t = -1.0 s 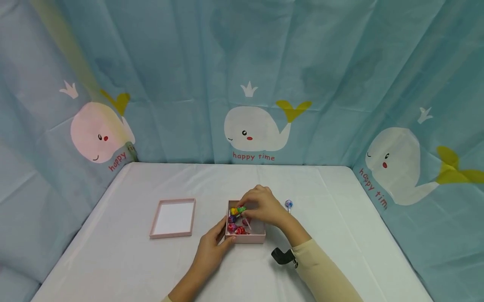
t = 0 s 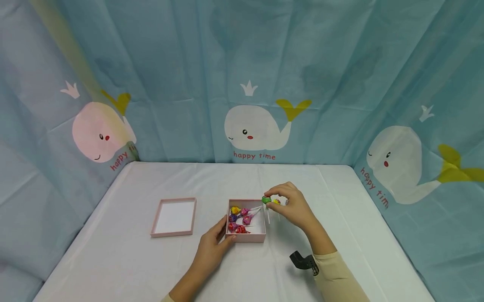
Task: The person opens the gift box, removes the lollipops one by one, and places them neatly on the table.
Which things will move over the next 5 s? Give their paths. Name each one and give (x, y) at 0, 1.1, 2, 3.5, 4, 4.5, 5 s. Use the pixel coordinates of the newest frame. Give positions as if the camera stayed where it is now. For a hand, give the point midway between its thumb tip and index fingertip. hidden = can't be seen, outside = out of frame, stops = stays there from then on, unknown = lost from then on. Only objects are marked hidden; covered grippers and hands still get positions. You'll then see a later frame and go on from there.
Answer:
green lollipop: (266, 200) (305, 193) (301, 202) stops
right hand: (262, 201) (301, 193) (298, 201) (298, 195) (282, 187) (255, 195) (238, 215)

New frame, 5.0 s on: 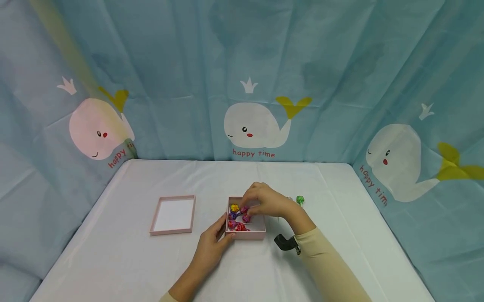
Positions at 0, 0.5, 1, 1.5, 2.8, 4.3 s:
red lollipop: (240, 227) (240, 227) (240, 227) (240, 228) (247, 206) (308, 187)
right hand: (238, 213) (234, 223) (234, 227) (233, 229) (241, 206) (304, 186)

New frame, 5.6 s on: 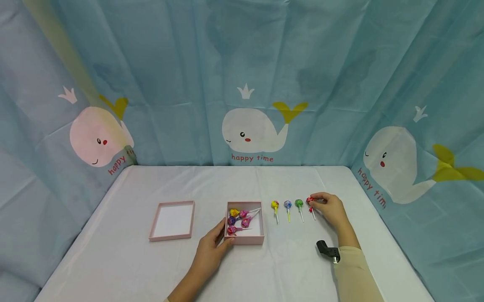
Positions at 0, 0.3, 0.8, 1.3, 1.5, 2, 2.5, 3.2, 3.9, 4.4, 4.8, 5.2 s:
right hand: (307, 201) (308, 201) (309, 201) (309, 195) (305, 191) (282, 188) (253, 197) (232, 218) (225, 229) stops

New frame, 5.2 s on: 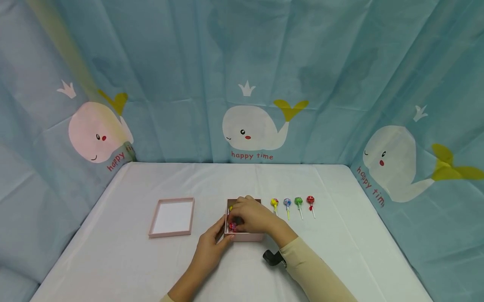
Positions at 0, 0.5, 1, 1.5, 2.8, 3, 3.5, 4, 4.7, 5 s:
pink and red lollipop: (233, 226) (236, 212) (253, 203) (269, 200) (327, 185) (327, 190) (324, 198) stops
right hand: (226, 229) (228, 215) (248, 206) (264, 201) (324, 185) (324, 188) (320, 197) (320, 198) (321, 196) (321, 192)

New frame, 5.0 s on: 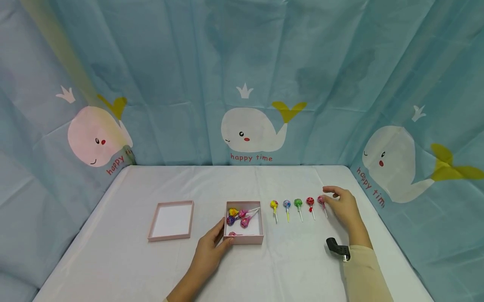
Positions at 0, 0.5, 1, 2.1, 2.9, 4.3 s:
right hand: (320, 193) (303, 184) (270, 186) (227, 228) (225, 236) (226, 229)

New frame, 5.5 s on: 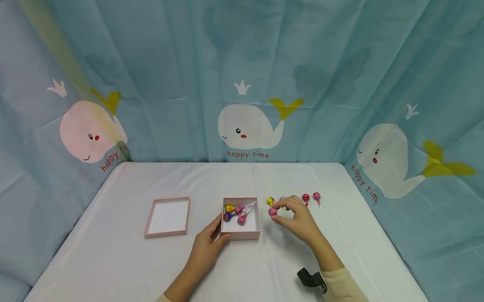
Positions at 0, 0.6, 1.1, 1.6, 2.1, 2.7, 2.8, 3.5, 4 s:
pink lollipop: (272, 213) (274, 220) (275, 223) stops
right hand: (268, 214) (268, 222) (269, 225) (269, 225) (271, 225) (271, 219) (269, 216) (240, 211) (235, 219)

